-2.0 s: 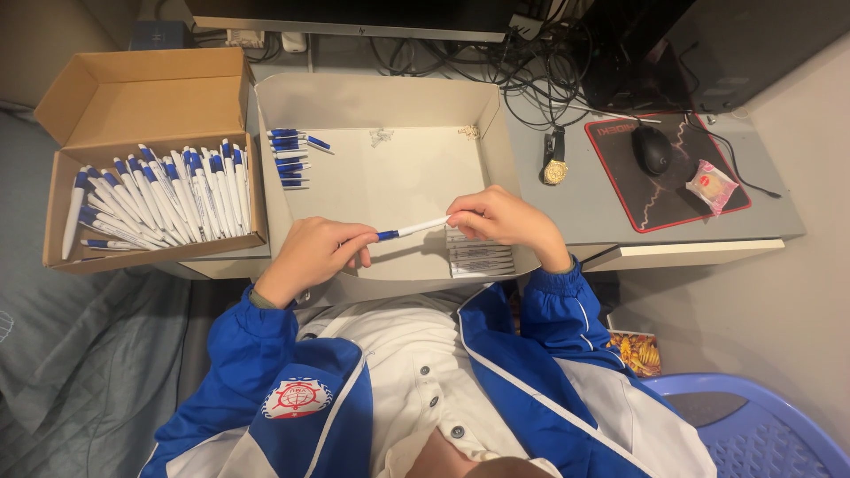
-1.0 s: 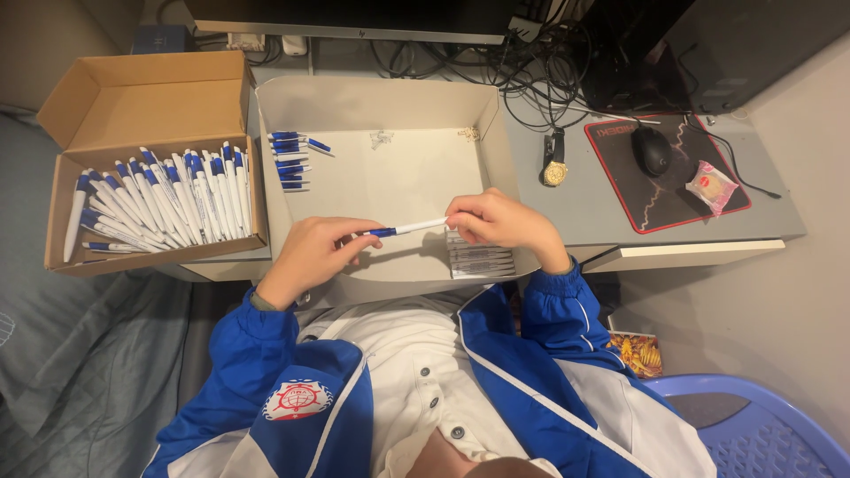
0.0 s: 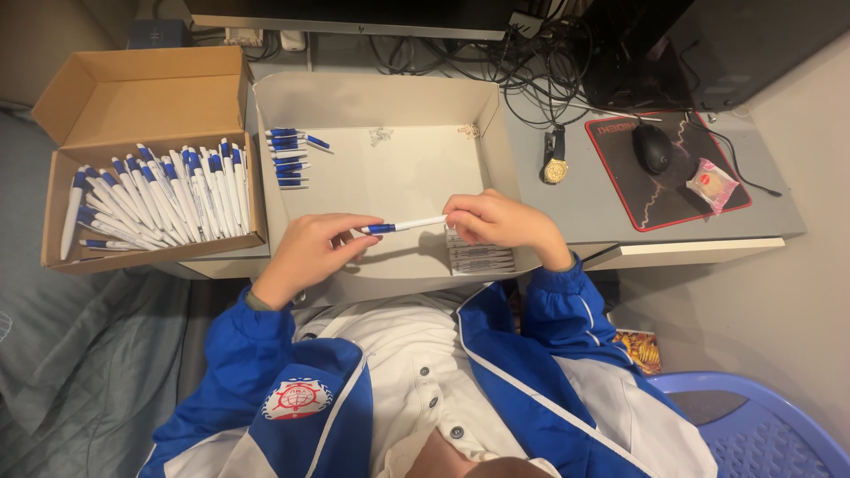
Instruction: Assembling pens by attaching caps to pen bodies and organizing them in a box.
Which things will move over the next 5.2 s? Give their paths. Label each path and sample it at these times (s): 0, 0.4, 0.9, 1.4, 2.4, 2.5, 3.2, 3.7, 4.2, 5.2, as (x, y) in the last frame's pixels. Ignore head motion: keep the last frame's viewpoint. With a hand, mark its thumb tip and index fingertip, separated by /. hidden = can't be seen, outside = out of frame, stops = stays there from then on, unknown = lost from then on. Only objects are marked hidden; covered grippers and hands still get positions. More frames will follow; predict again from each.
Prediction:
white pen barrel: (425, 222) (436, 208) (431, 216) (423, 221) (438, 221) (438, 222) (444, 214) (442, 206) (448, 200) (461, 217)
blue pen cap with white clip: (380, 228) (390, 210) (381, 218) (383, 218) (389, 219) (393, 215) (396, 208) (395, 198) (401, 181) (413, 124)
left hand: (373, 240)/(380, 221) (346, 232)/(355, 206) (372, 228)/(382, 195) (387, 228)/(401, 215) (393, 225)/(399, 214) (395, 222)/(402, 212) (406, 208)/(400, 213) (398, 196)/(399, 205) (383, 177)/(390, 189) (416, 128)/(415, 124)
right hand: (448, 214)/(451, 230) (466, 201)/(461, 221) (461, 206)/(461, 230) (442, 216)/(439, 230) (439, 228)/(413, 211) (437, 229)/(413, 213) (445, 220)/(420, 208) (451, 213)/(415, 187) (459, 209)/(423, 181) (461, 222)/(436, 212)

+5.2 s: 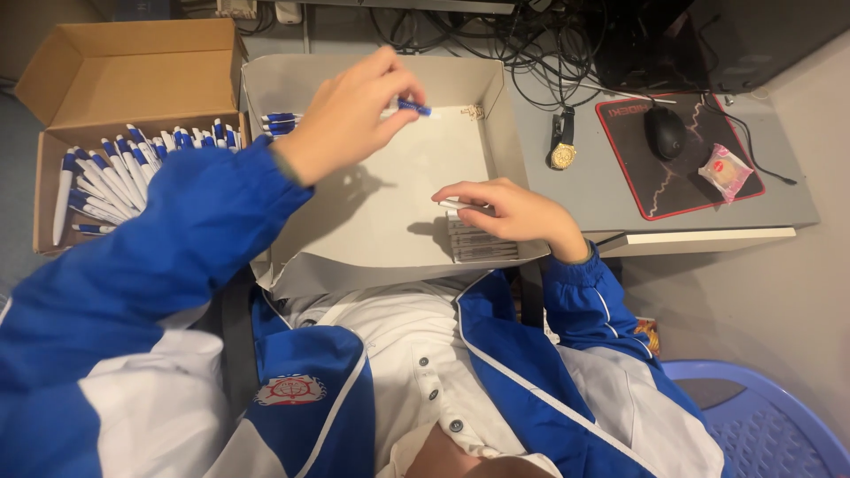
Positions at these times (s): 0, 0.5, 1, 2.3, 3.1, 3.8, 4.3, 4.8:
blue pen cap with white clip: (413, 108) (464, 85) hidden (312, 90) hidden hidden hidden hidden
left hand: (416, 112)/(414, 108) (439, 77)/(454, 78) (449, 80)/(465, 89) (302, 87)/(298, 76) (255, 114)/(267, 133) (265, 117)/(273, 138) (354, 163)/(351, 160) (428, 219)/(410, 216)
right hand: (462, 212)/(436, 201) (461, 214)/(436, 203) (459, 215)/(434, 205) (459, 212)/(433, 202) (459, 212)/(432, 202) (459, 212)/(432, 203) (471, 207)/(438, 198) (454, 224)/(432, 219)

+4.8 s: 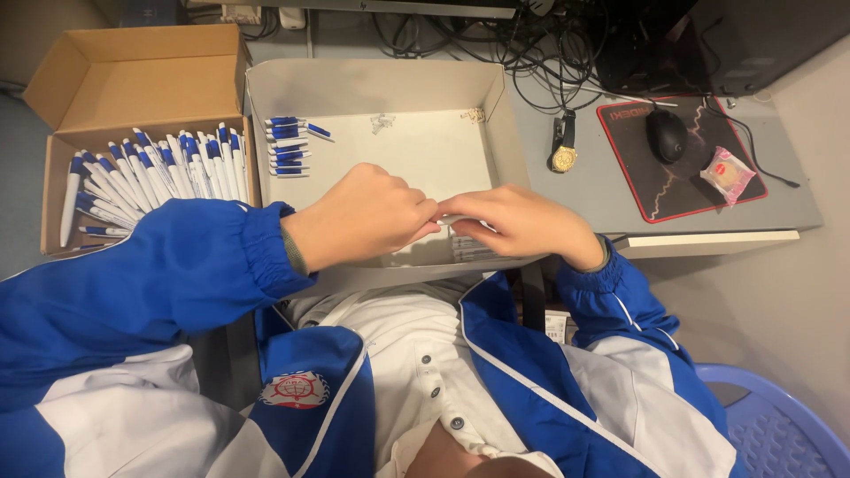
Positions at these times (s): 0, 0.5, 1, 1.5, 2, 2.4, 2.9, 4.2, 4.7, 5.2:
white pen barrel: (457, 219) (457, 219) (458, 219) (455, 217) (457, 211) (458, 205) (452, 159) hidden hidden (461, 205)
thin white ink refill: hidden hidden hidden (424, 217) (402, 214) (384, 211) (343, 251) hidden hidden hidden
left hand: (430, 219)/(412, 216) (421, 221)/(405, 225) (410, 218)/(423, 218) (393, 215)/(392, 222) (368, 208)/(361, 212) (343, 205)/(339, 206) (314, 238)/(310, 235) (282, 253)/(290, 256) (306, 205)/(306, 201) (220, 191)/(209, 190)
right hand: (456, 225)/(434, 219) (438, 226)/(444, 224) (441, 223)/(441, 223) (432, 220)/(430, 223) (437, 214)/(435, 222) (443, 209)/(436, 218) (442, 165)/(434, 157) (427, 105)/(394, 101) (432, 165)/(425, 162) (449, 207)/(447, 201)

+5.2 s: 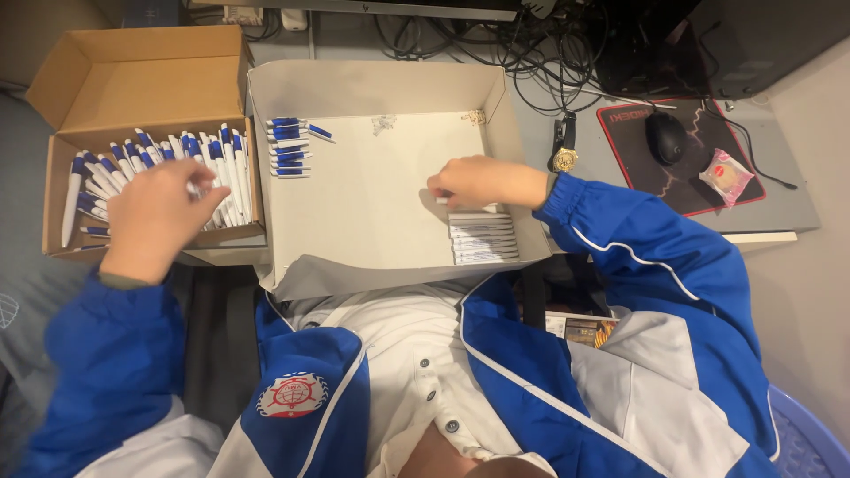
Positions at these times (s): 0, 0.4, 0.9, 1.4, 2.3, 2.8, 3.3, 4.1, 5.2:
white pen with blue cap: hidden hidden (196, 171) (197, 170) (163, 114) (243, 102) (319, 193) (358, 217) (415, 207)
left hand: (222, 187)/(211, 187) (220, 207)/(205, 211) (222, 203)/(212, 219) (215, 204)/(215, 220) (193, 171)/(189, 179) (263, 167)/(255, 163) (359, 207)/(355, 195) (400, 231)/(404, 223) (364, 219)/(372, 208)
right hand: (450, 205)/(449, 200) (455, 211)/(448, 206) (458, 216)/(454, 209) (458, 221)/(456, 207) (464, 219)/(464, 202) (462, 211)/(457, 199) (423, 216)/(418, 203) (416, 228)/(415, 231) (459, 207)/(460, 220)

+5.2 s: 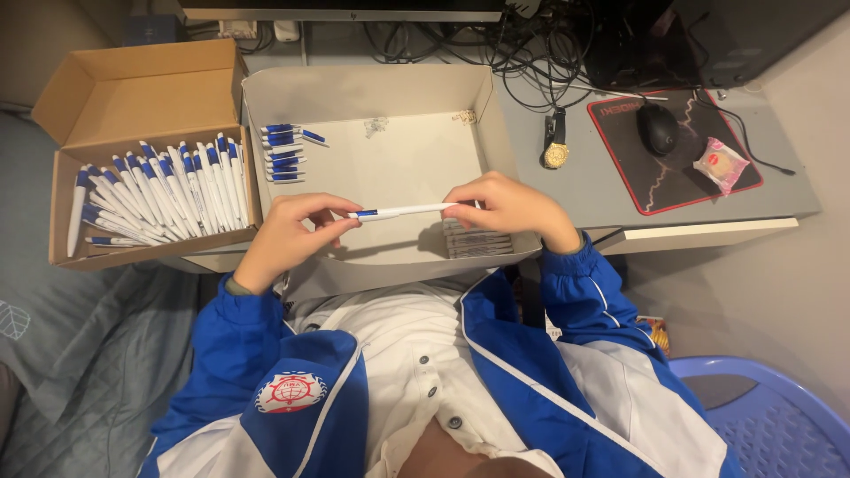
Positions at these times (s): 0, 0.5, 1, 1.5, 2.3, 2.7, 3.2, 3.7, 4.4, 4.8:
right hand: (447, 208)/(449, 221) (448, 204)/(444, 216) (448, 204)/(443, 216) (447, 204)/(447, 213) (448, 202)/(440, 219) (445, 202)/(447, 222) (444, 202)/(454, 221) (443, 200)/(471, 218) (444, 200)/(470, 217) (443, 203)/(456, 221)

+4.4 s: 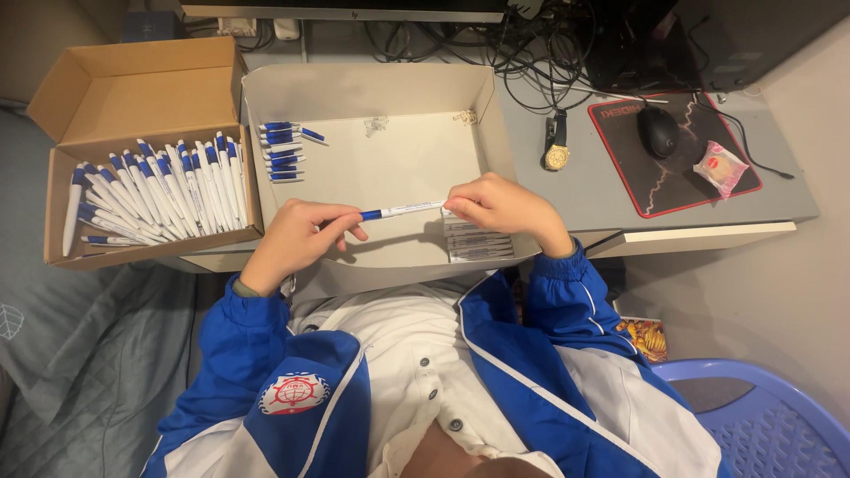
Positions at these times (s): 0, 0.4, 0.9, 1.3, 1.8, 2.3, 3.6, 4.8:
left hand: (354, 218)/(369, 219) (353, 215)/(368, 220) (354, 212)/(365, 228) (359, 219)/(369, 212) (360, 225)/(366, 210) (359, 224)/(369, 216) (361, 220)/(368, 225) (362, 226)/(367, 197)
right hand: (445, 200)/(472, 218) (445, 203)/(457, 222) (448, 206)/(432, 206) (449, 201)/(436, 204) stops

